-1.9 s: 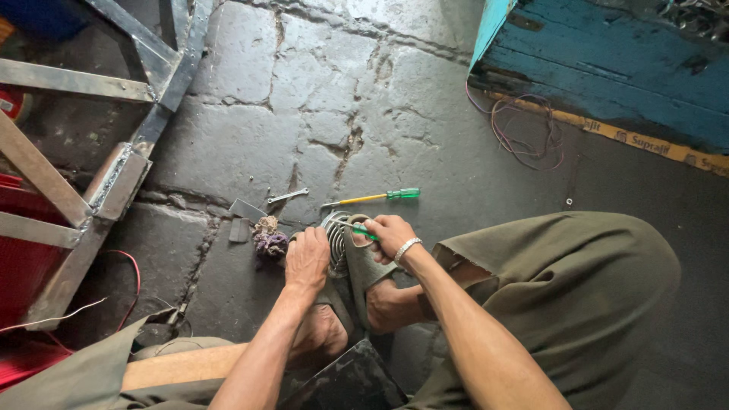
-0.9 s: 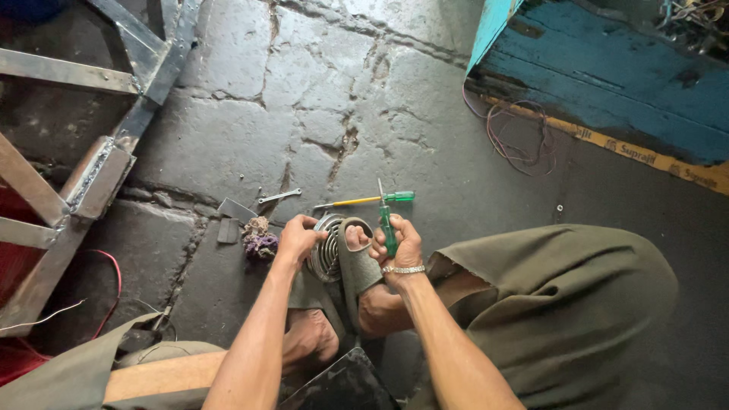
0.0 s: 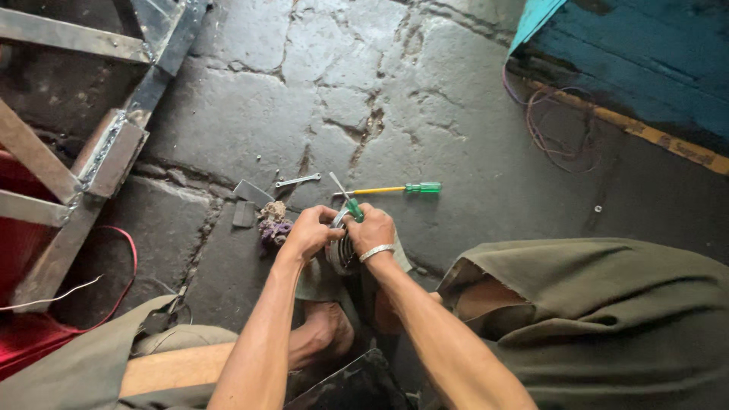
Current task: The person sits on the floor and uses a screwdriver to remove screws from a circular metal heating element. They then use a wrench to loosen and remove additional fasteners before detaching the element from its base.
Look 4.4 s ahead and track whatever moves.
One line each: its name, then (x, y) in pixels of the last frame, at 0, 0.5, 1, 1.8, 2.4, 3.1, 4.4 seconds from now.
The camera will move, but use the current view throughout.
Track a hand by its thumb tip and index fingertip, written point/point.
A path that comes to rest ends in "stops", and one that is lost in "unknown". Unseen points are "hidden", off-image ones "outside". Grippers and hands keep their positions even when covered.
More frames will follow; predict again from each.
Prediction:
short green-handled screwdriver: (350, 203) (345, 199) (342, 197) (347, 201) (427, 200) (443, 198) (393, 189)
left hand: (342, 235)/(341, 221) (344, 233)/(341, 214) (338, 231)/(334, 215) (342, 231)/(333, 214) (342, 231)/(329, 213) (364, 214)/(360, 217) (290, 188)/(290, 186)
right hand: (344, 216)/(355, 213) (341, 216)/(356, 208) (338, 215)/(354, 208) (341, 214)/(351, 209) (408, 201)/(411, 207) (426, 196)/(426, 200) (378, 197)/(377, 202)

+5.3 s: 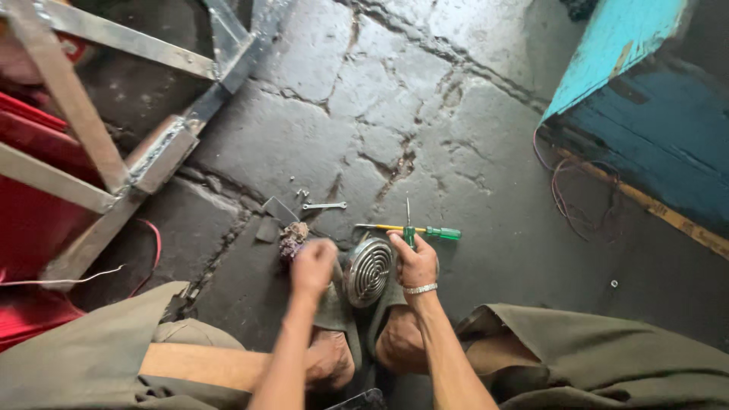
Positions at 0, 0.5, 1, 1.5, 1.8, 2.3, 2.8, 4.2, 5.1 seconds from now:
short green-handled screwdriver: (409, 230) (436, 234) (433, 237) (400, 247) (380, 266) (344, 284) (339, 279) (416, 253) (452, 258)
left hand: (333, 245)/(331, 243) (357, 277)/(348, 264) (353, 269)/(349, 266) (355, 266)/(338, 270) (354, 263)/(335, 269) (354, 266)/(335, 272) (351, 268)/(337, 275) (269, 190)/(282, 197) (76, 261)/(81, 254)
right hand: (395, 239)/(391, 238) (421, 238)/(416, 243) (419, 242)/(413, 248) (387, 256)/(388, 261) (366, 278)/(366, 278) (345, 295)/(350, 286) (338, 292)/(351, 286) (400, 263)/(398, 264) (415, 273)/(418, 279)

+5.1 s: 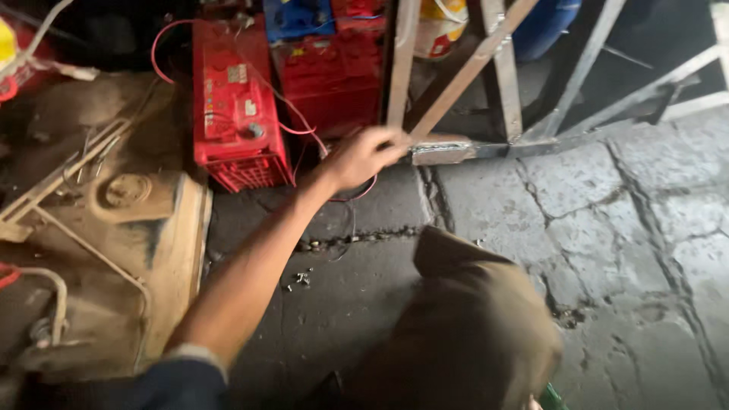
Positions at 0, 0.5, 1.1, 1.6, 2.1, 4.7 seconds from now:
short green-handled screwdriver: (551, 397) hidden hidden hidden hidden outside
left hand: (393, 149)/(394, 146) (308, 267)/(296, 248) (304, 285)/(313, 269) (309, 285)/(314, 278) (309, 286)/(316, 279) (312, 289)/(304, 276)

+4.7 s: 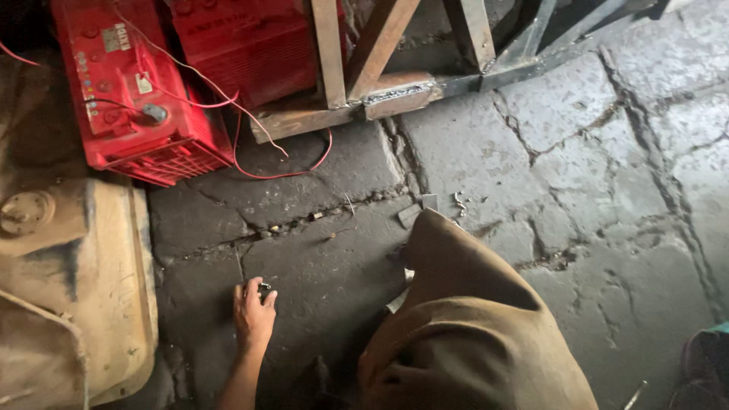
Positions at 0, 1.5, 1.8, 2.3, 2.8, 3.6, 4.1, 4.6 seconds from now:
short green-handled screwdriver: (636, 396) outside outside outside outside (531, 388) (509, 389) (515, 385)
bunch of small screws: (264, 290) (464, 223) (466, 225) (459, 231) (464, 207) stops
left hand: (275, 292)/(263, 280) (459, 229)/(462, 225) (470, 216)/(473, 211) (485, 214)/(505, 210) (459, 229)/(472, 227) (468, 260)/(470, 259) (463, 265)/(464, 264) (465, 266)/(471, 263)
right hand: (516, 383)/(513, 378) outside outside outside outside (512, 388)/(507, 383) (490, 389)/(489, 388) (496, 382)/(493, 380)

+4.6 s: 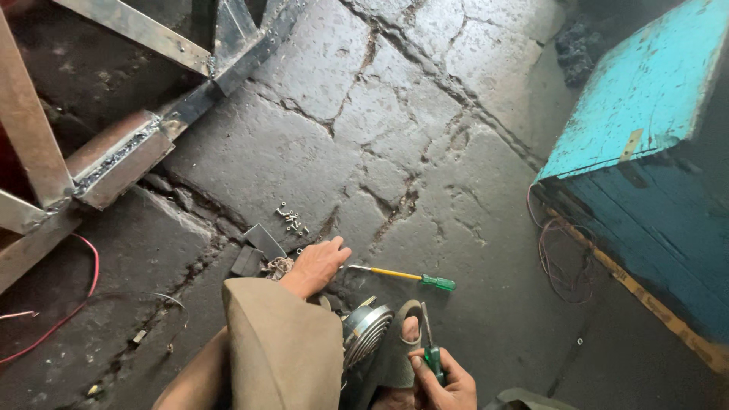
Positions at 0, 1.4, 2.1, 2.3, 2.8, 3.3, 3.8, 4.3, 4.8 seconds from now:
short green-handled screwdriver: (432, 350) outside outside outside outside (564, 389) (542, 373) (475, 362) (471, 357)
round metal element with spiral grille: (367, 335) (367, 335) (344, 326) (340, 326) (338, 323) (349, 336) (354, 341) (346, 340) (346, 340)
left hand: (337, 264)/(340, 259) (390, 301)/(390, 280) (339, 302)/(321, 294) (326, 314)/(318, 303) (317, 336)/(305, 331) (338, 318)/(322, 306) (345, 337)/(332, 323) (311, 335)/(314, 314) (321, 333)/(326, 326)
right hand: (416, 361)/(414, 360) outside outside outside outside (546, 394)/(529, 396) (522, 380)/(505, 384) (463, 372)/(453, 380) (460, 369)/(451, 376)

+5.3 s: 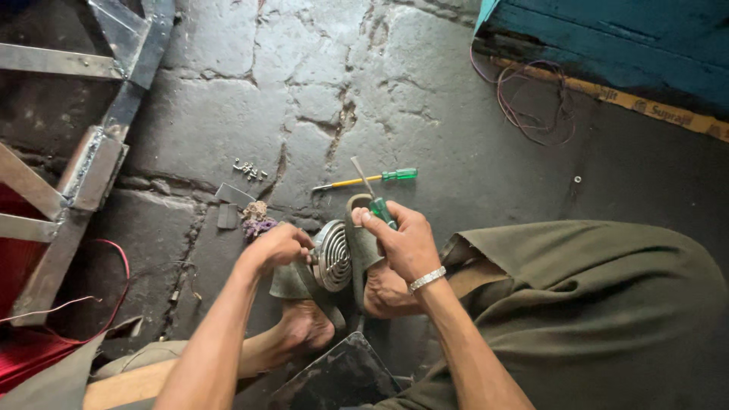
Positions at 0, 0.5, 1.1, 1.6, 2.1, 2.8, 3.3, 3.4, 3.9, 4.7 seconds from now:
short green-handled screwdriver: (376, 202) (373, 204) (371, 233) (347, 257) (346, 259) (339, 259) (337, 254) (335, 256) (337, 249) (336, 250)
small silver wrench: (308, 253) (307, 253) (307, 252) (302, 244) (304, 252) (300, 260) (299, 260) (297, 260) (298, 236) (297, 249)
right hand: (359, 212)/(365, 225) (360, 221)/(368, 221) (371, 236)/(380, 233) (349, 264)/(356, 259) (350, 257)/(356, 263) (344, 264)/(350, 268) (339, 257)/(348, 258) (338, 259)/(348, 257) (339, 261)/(352, 248) (341, 254)/(346, 242)

